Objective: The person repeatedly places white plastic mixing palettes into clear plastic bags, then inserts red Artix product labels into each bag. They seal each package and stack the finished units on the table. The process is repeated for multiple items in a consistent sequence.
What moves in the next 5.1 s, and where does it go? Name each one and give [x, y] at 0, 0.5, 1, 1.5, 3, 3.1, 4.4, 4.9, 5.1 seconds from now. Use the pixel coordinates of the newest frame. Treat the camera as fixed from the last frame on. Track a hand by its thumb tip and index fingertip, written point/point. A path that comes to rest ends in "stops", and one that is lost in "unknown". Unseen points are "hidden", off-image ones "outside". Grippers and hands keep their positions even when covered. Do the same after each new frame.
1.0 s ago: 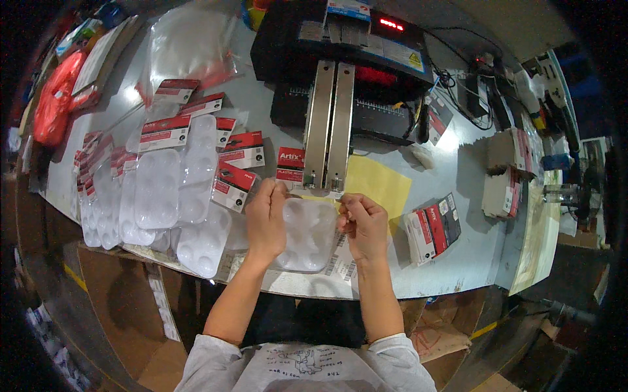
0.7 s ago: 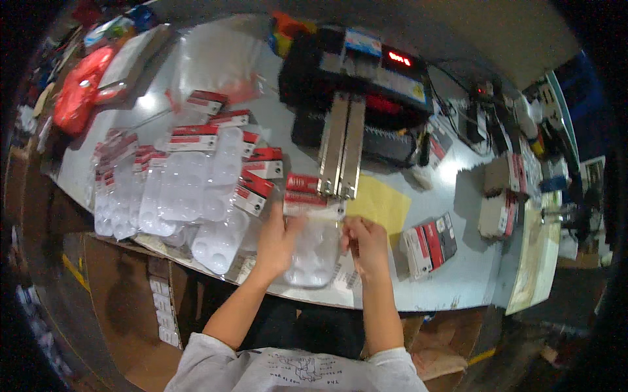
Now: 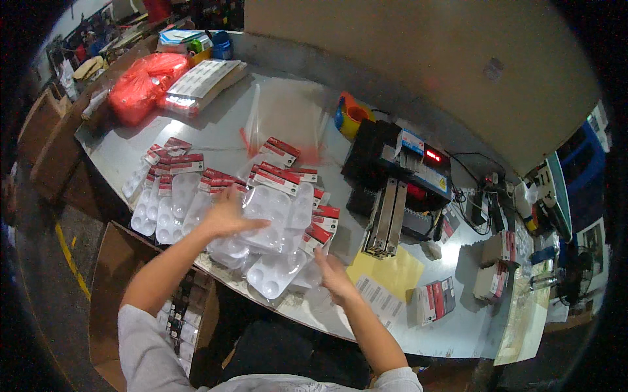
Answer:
bagged white palette with red label: [269, 207] [282, 221] [281, 234] [303, 252] hidden hidden hidden hidden hidden
stack of packaged white palettes: [285, 235] [290, 229] [298, 227] [328, 236] [297, 289] [287, 291] [255, 301] [277, 323] [279, 319]
left hand: [270, 227]/[236, 189] [281, 240]/[253, 207] [281, 249]/[252, 206] [299, 283]/[288, 226] [266, 320]/[249, 289] [267, 320]/[247, 289] [258, 331]/[251, 300] [264, 365]/[266, 316] [263, 356]/[250, 298]
right hand: [314, 250]/[313, 254] [285, 252]/[296, 239] [288, 269]/[309, 245] [311, 291]/[328, 261] [323, 303]/[341, 287] [314, 313]/[332, 296] [273, 328]/[278, 317] [288, 368]/[308, 303] [292, 379]/[318, 307]

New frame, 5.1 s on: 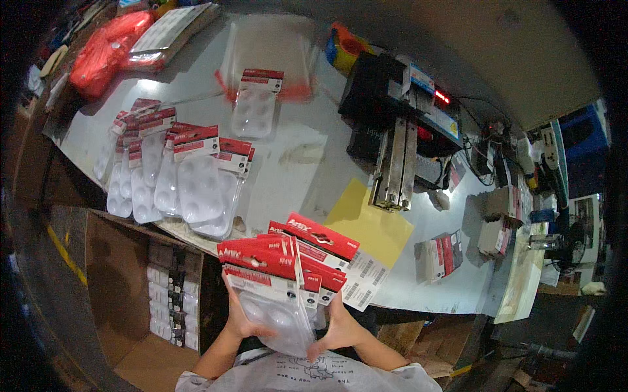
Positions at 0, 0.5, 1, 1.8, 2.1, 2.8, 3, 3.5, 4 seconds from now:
stack of packaged white palettes: [282, 290] [298, 276] [296, 208] [310, 206] [306, 220] [317, 221] [314, 203] [326, 245] [263, 241]
left hand: [271, 334]/[246, 267] [285, 299]/[297, 250] [279, 257]/[283, 195] [297, 255]/[276, 191] [282, 235]/[285, 184] [287, 271]/[301, 216] [300, 272]/[311, 218] [302, 271]/[301, 223] [253, 282]/[271, 238]
right hand: [305, 358]/[324, 270] [321, 326]/[352, 237] [309, 257]/[325, 190] [303, 272]/[314, 211] [308, 263]/[345, 191] [314, 269]/[307, 228] [308, 273]/[302, 220] [319, 280]/[314, 228] [276, 301]/[308, 239]

